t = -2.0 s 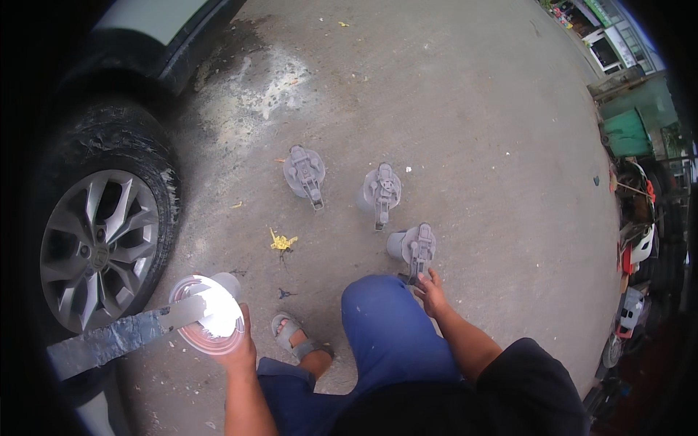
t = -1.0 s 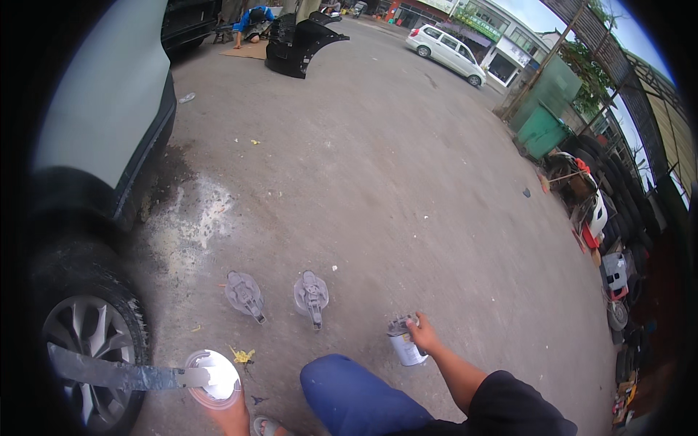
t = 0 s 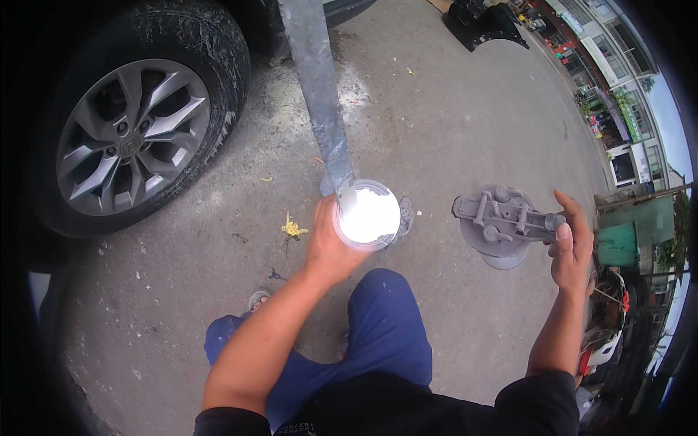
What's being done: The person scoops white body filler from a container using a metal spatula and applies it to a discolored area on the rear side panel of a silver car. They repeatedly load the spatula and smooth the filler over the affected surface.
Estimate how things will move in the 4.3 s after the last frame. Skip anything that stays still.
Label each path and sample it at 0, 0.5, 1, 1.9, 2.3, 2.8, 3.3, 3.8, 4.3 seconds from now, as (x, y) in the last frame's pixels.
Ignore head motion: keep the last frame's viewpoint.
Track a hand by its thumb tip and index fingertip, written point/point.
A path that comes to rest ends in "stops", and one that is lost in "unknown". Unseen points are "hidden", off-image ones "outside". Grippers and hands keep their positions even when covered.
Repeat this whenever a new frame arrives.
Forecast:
clear plastic cup of white paint: (368, 216) (380, 222) (384, 220) (391, 222) stops
long metal spatula: (324, 104) (368, 109) (389, 100) (397, 106) stops
paint can with grey pouring lid: (498, 226) (466, 219) (462, 219) (468, 219) (468, 221) (469, 220) stops
right hand: (560, 225)/(556, 195) (580, 211)/(564, 156) (585, 207)/(564, 155) (586, 215)/(571, 156) (585, 216)/(572, 158) (587, 211)/(569, 159) (584, 215)/(573, 157) stops

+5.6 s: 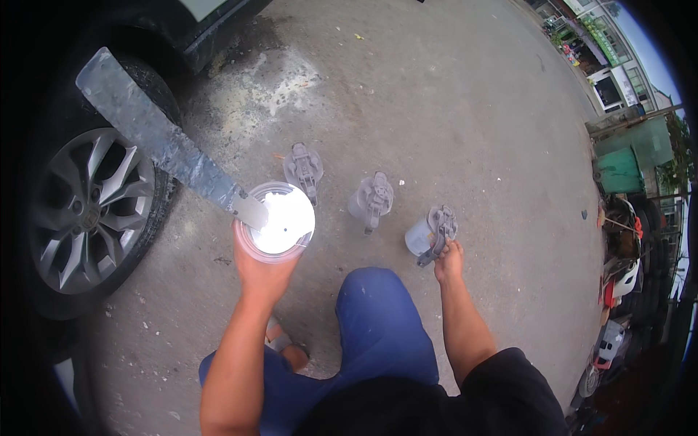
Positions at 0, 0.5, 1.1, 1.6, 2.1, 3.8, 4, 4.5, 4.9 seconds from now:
clear plastic cup of white paint: (276, 222) (263, 237) outside hidden hidden hidden hidden hidden hidden
long metal spatula: (169, 144) (156, 190) (156, 354) hidden hidden hidden hidden hidden hidden
paint can with grey pouring lid: (434, 232) (422, 254) stops
left hand: (302, 240)/(259, 206) (292, 251)/(249, 218) outside/(431, 418) unknown
right hand: (445, 240)/(448, 237) (441, 279)/(453, 275) (589, 292)/(575, 258) unknown

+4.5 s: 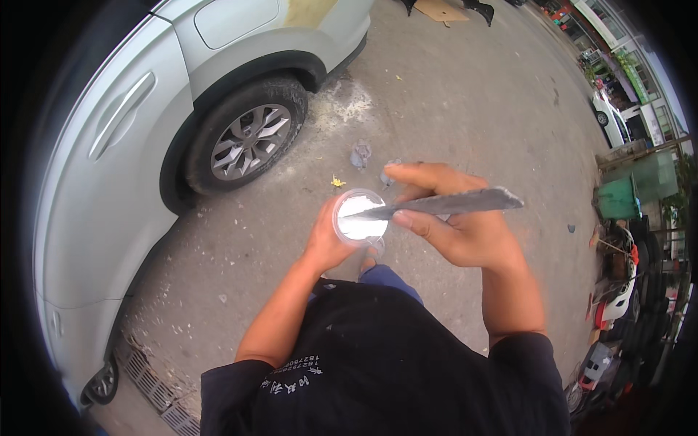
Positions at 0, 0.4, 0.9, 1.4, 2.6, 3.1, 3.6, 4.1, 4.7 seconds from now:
clear plastic cup of white paint: (361, 218) (360, 221) (366, 224) (360, 227) (340, 222) (347, 217) (350, 221) (351, 231) (358, 233)
long metal spatula: (434, 206) (437, 235) (439, 196) (453, 207) (426, 224) (417, 218) (451, 189) (437, 234) (433, 244)
left hand: (373, 236)/(358, 196) (373, 241)/(361, 202) (373, 242)/(362, 204) (369, 242)/(357, 208) (353, 242)/(341, 201) (353, 237)/(340, 196) (357, 241)/(348, 201) (354, 252)/(354, 210) (360, 255)/(361, 213)
right hand: (410, 220)/(401, 177) (417, 231)/(407, 192) (408, 220)/(400, 184) (429, 224)/(420, 186) (410, 225)/(398, 193) (402, 236)/(386, 204) (426, 209)/(420, 174) (424, 235)/(413, 206) (426, 240)/(412, 212)

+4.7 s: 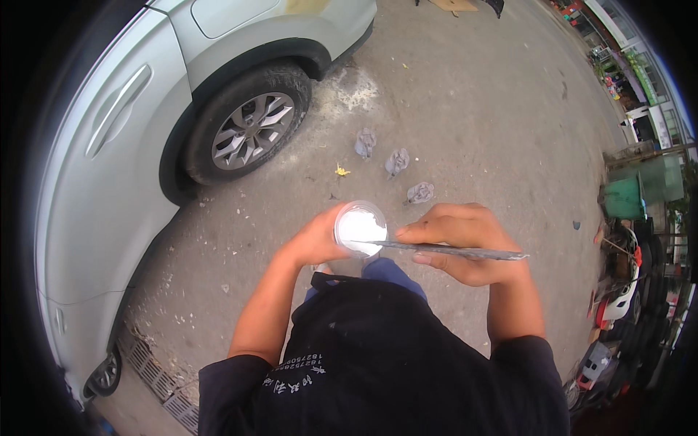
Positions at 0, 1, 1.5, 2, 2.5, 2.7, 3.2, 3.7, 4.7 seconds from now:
clear plastic cup of white paint: (361, 229) (356, 220) (357, 217) (346, 216) (351, 215) (347, 210) (350, 208) (339, 197) (362, 212)
long metal spatula: (440, 250) (466, 239) (459, 196) (457, 210) (419, 189) (468, 197) (423, 190) (467, 199) (432, 192)
left hand: (362, 252)/(365, 207) (362, 236)/(353, 197) (361, 238)/(353, 198) (358, 234)/(350, 196) (363, 231)/(355, 192) (359, 230)/(351, 192) (359, 227)/(352, 186) (351, 217)/(339, 177) (372, 230)/(365, 188)
right hand: (432, 245)/(418, 215) (442, 251)/(434, 212) (428, 214)/(423, 170) (428, 217)/(418, 184) (411, 212)/(399, 176) (445, 208)/(434, 175) (417, 216)/(398, 181) (446, 208)/(436, 180) (424, 214)/(409, 165)

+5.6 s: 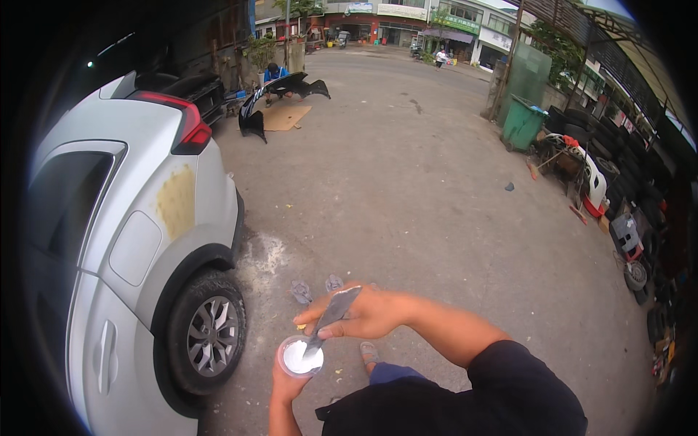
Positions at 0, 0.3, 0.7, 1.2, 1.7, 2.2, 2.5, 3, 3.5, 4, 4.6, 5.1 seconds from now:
clear plastic cup of white paint: (300, 356) (297, 355) (297, 357) (288, 351) (293, 354) (293, 356) (285, 362) (262, 370) (229, 367) (195, 352) (167, 352) (169, 336)
long metal spatula: (332, 317) (324, 345) (330, 326) (314, 320) (306, 355) (318, 317) (316, 341) (253, 370) (202, 315) (174, 291) (131, 322) (128, 276)
left hand: (318, 367)/(298, 342) (316, 367)/(296, 342) (314, 367)/(295, 342) (305, 357)/(278, 338) (310, 364)/(287, 338) (305, 367)/(279, 341) (297, 372)/(269, 347) (277, 377)/(249, 357) (244, 373)/(218, 356) (206, 353)/(178, 354) (183, 353)/(164, 341) (178, 340)/(156, 329)
right hand: (322, 338)/(291, 322) (318, 354)/(290, 344) (319, 352)/(293, 344) (302, 338)/(282, 316) (306, 360)/(279, 348) (311, 347)/(281, 327) (316, 356)/(284, 344) (260, 376)/(224, 357) (204, 325)/(184, 314) (167, 285)/(163, 275) (131, 326)/(117, 324) (133, 291)/(119, 288)

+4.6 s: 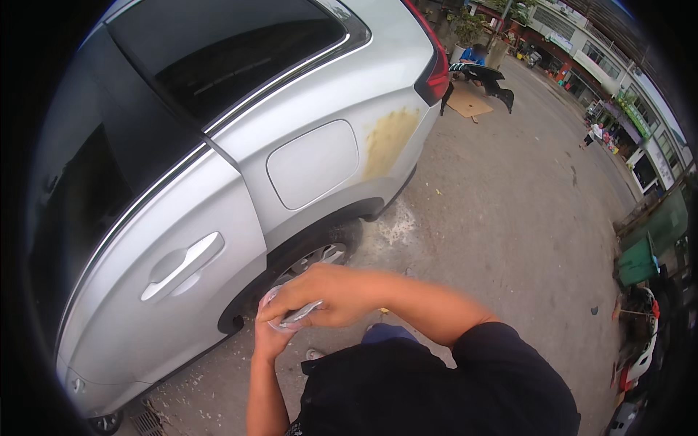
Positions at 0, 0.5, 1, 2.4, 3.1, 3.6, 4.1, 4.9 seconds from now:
clear plastic cup of white paint: (279, 308) (296, 294) (285, 297) (269, 280) (266, 284) (264, 286) (286, 280) (300, 281)
long metal spatula: (300, 314) (338, 250) (323, 236) (311, 223) (311, 226) (316, 221) (321, 239) (333, 243)
left hand: (302, 322)/(281, 292) (306, 307)/(281, 275) (302, 304)/(265, 289) (284, 283)/(254, 274) unknown
right hand: (296, 319)/(264, 300) (331, 272)/(301, 252) (324, 224)/(314, 204) (340, 193)/(334, 177) (338, 197)/(331, 182) (322, 208)/(314, 194) (315, 247)/(304, 228) (330, 251)/(318, 231)

